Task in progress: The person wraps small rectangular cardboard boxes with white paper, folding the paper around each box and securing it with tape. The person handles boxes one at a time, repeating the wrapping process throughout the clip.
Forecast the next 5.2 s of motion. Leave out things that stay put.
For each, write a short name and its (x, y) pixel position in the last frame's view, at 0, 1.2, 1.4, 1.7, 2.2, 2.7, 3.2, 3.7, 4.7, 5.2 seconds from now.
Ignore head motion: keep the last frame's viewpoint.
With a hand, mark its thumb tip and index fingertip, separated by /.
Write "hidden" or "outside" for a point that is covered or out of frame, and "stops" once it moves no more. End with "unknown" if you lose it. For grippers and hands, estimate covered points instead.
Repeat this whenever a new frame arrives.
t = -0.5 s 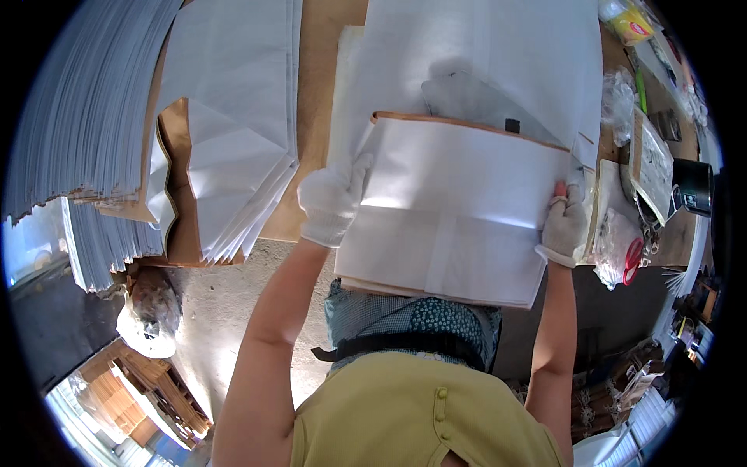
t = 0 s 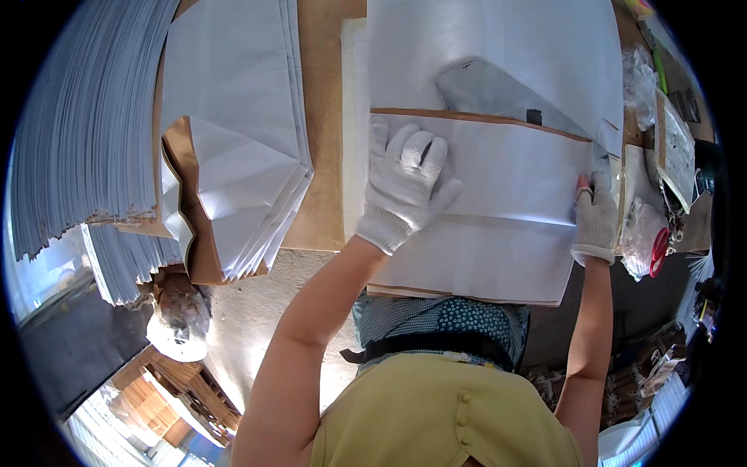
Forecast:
white paper bag with brown lining: (479, 175) (501, 224) (503, 224) (490, 211) (508, 205) (489, 204) (498, 206) (469, 192) (486, 200) (489, 187)
left hand: (452, 178)/(445, 145) (480, 221)/(510, 194) (479, 297)/(479, 283) (481, 237)/(471, 227) (526, 227)/(537, 208) (529, 162)/(501, 159) (520, 162)/(510, 143) (351, 141)/(378, 125) (437, 181)/(411, 134) (473, 191)/(461, 134)
right hand: (585, 177)/(589, 179) (583, 214)/(583, 205) (576, 215)/(577, 209) (598, 213)/(594, 203) (558, 247)/(567, 223) (529, 244)/(549, 211) (513, 228)/(538, 185) (442, 199)/(433, 171) (472, 305)/(455, 290) (542, 199)/(545, 179)

